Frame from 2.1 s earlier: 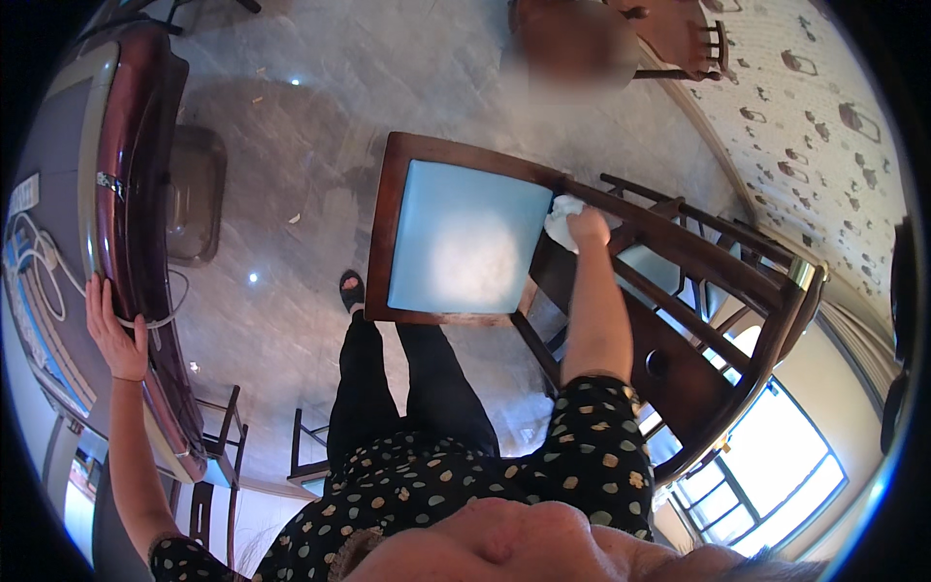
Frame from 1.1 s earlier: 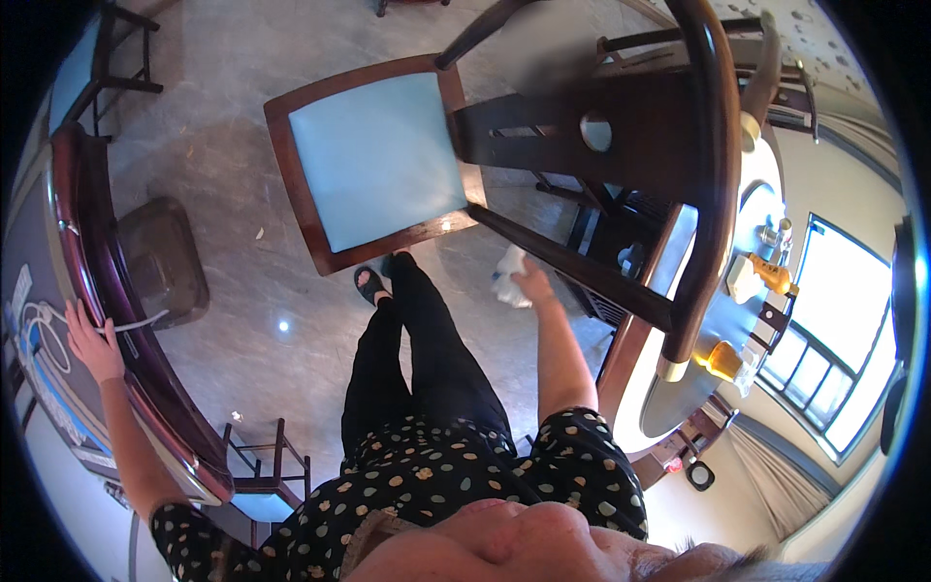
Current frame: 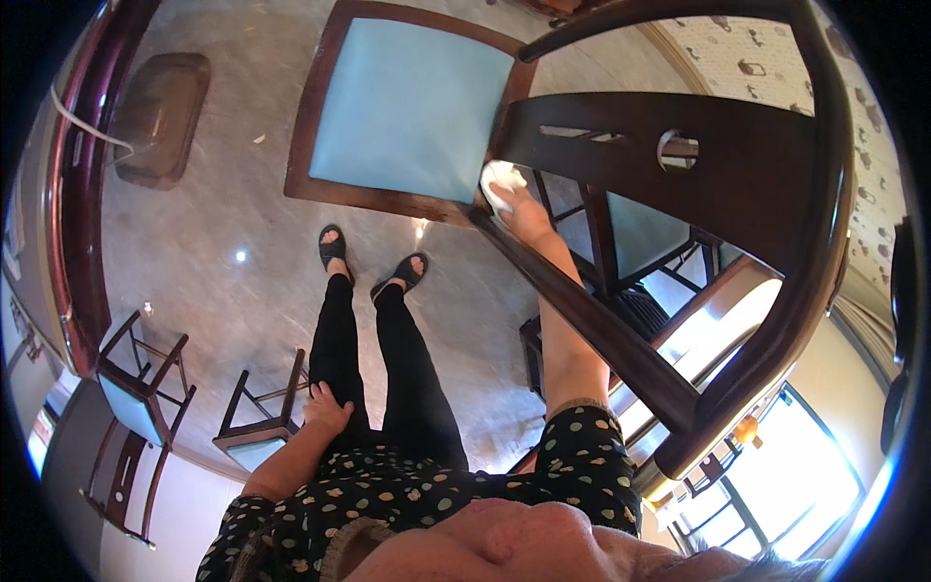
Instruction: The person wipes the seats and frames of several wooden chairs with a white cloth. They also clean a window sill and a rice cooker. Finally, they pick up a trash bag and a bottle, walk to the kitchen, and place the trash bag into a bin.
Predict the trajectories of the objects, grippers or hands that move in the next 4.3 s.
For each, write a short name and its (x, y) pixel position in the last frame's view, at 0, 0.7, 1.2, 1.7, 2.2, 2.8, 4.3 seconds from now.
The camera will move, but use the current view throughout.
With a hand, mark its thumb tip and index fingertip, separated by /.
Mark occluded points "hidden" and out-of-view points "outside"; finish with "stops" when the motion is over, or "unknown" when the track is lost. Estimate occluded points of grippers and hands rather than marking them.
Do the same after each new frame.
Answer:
white cloth with blue loop: (500, 183) (589, 210) (608, 268) (414, 309) (409, 50) (368, 59) outside
left hand: (350, 406)/(318, 381) (347, 406)/(316, 384) (343, 406)/(317, 388) (298, 372)/(280, 358) (166, 358)/(161, 340) unknown
right hand: (503, 213)/(491, 186) (602, 208)/(607, 185) (602, 267)/(619, 262) (425, 311)/(425, 291) (391, 85)/(401, 58) (385, 58)/(404, 46) outside

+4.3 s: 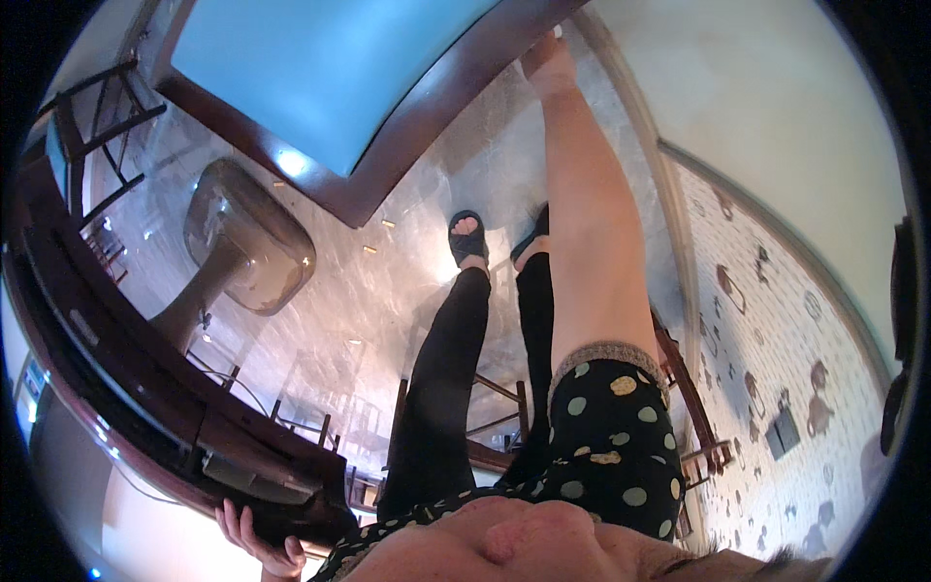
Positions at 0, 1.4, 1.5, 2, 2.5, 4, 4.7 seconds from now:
white cloth with blue loop: (556, 32) (608, 43) outside (336, 225) (213, 72) outside (637, 159)
left hand: (285, 537)/(243, 506) (282, 517)/(260, 501) (285, 517)/(266, 502) (297, 520)/(282, 507) unknown
right hand: (519, 47)/(531, 19) (585, 73)/(616, 48) (561, 35)/outside (339, 282)/(348, 224) (247, 109)/(227, 73) (210, 37)/(225, 15) (657, 137)/(660, 112)

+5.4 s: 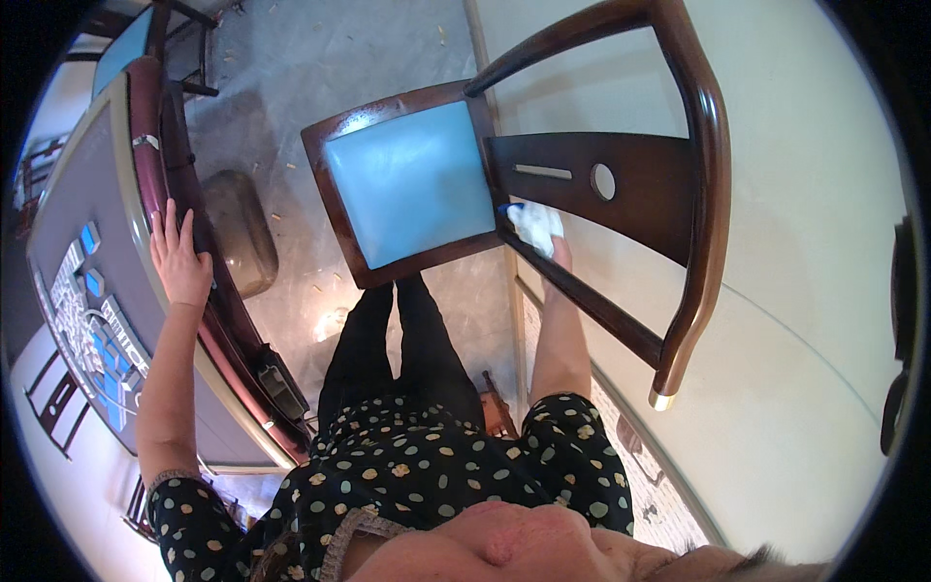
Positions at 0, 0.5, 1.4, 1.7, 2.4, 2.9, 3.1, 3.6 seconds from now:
white cloth with blue loop: (535, 226) (488, 203) (498, 226) (481, 197) (478, 125) (468, 121) (433, 90) (302, 167)
left hand: (192, 253)/(187, 208) (197, 246)/(197, 220) (200, 249)/(200, 232) (202, 247)/(201, 229) (204, 245)/(202, 230) (206, 247)/(204, 234) stops
right hand: (552, 234)/(543, 224) (509, 209)/(526, 213) (497, 223)/(507, 222) (490, 182)/(487, 190) (481, 110)/(489, 115) (473, 112)/(486, 112) (452, 92)/(463, 92) (303, 198)/(316, 191)

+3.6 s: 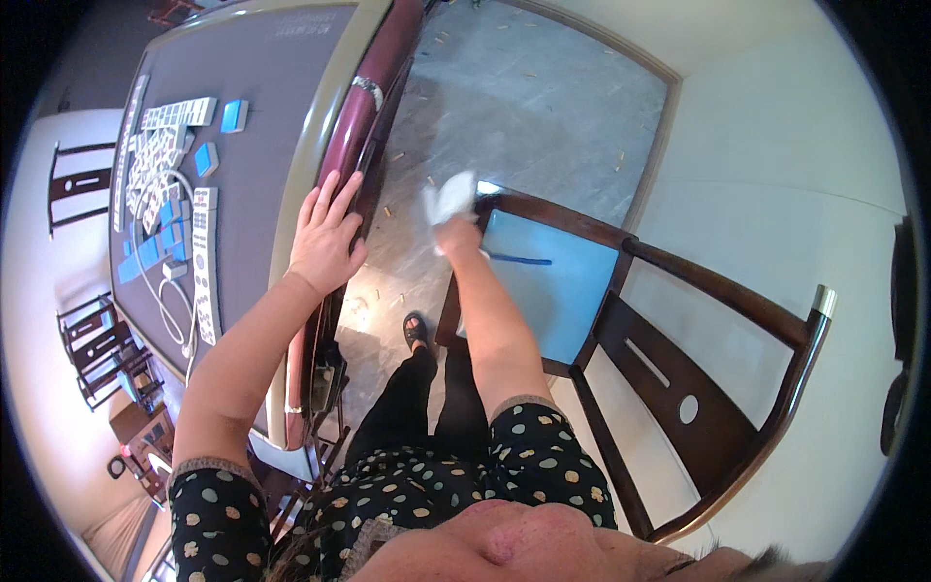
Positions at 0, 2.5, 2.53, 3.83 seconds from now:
white cloth with blue loop: (451, 201) (532, 195) (537, 191) outside
left hand: (356, 240)/(356, 225) (297, 413)/(331, 389) (292, 412)/(325, 388) (216, 18)/(197, 17)
right hand: (435, 229)/(447, 229) (536, 196)/(538, 174) (541, 189)/(542, 169) outside

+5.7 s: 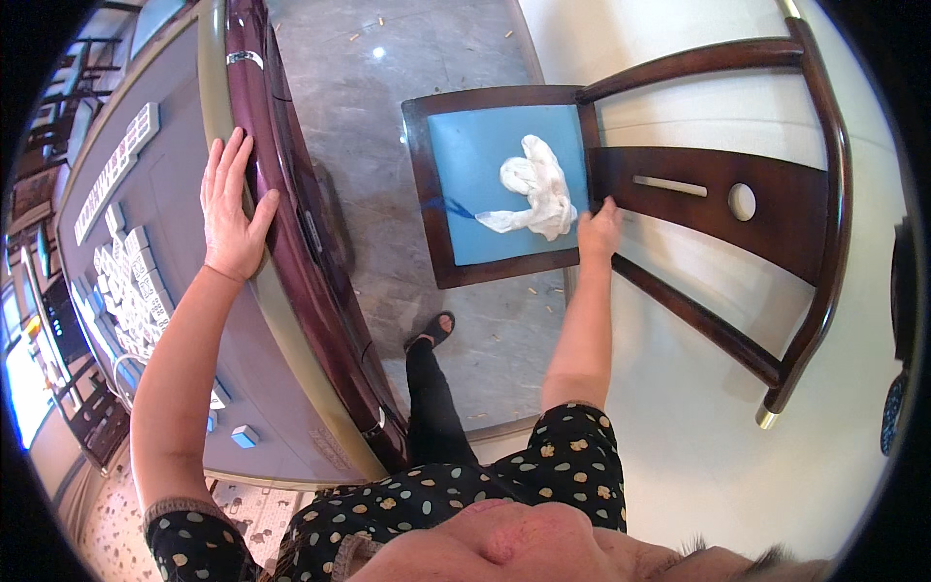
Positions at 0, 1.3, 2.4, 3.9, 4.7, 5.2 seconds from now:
white cloth with blue loop: (538, 188) (559, 94) (409, 197) (176, 454) (155, 469) (138, 470)
right hand: (578, 205)/(596, 195) (565, 107)/(567, 102) (417, 224)/(405, 208) (180, 476)/(175, 440) (148, 470)/(150, 461) (135, 472)/(136, 467)

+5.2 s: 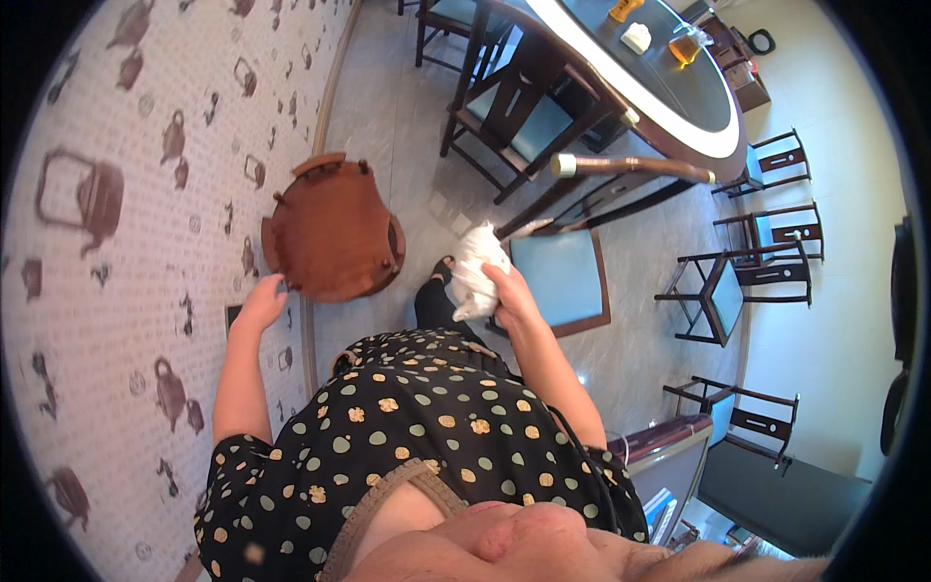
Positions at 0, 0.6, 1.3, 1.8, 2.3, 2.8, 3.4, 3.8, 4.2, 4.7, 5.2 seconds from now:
white cloth with blue loop: (477, 271) (493, 170) (510, 169) (483, 152) (492, 165) (456, 143) (473, 128) (483, 119) (457, 99) (455, 38) outside
left hand: (284, 296)/(282, 277) (403, 54)/(412, 29) (475, 25)/(513, 28) (473, 15)/(501, 18) (479, 22)/(513, 29) outside/(466, 1) (353, 15)/(363, 14) (350, 37)/(356, 36) (355, 39)/(358, 38) outside outside
right hand: (484, 268)/(477, 252) (490, 167)/(487, 161) (498, 166)/(511, 175) (474, 149)/(483, 152) (480, 149)/(488, 154) (451, 136)/(456, 143) (509, 73)/(523, 76) (463, 116)/(482, 121) (464, 94)/(462, 103) (447, 35)/(456, 41) outside

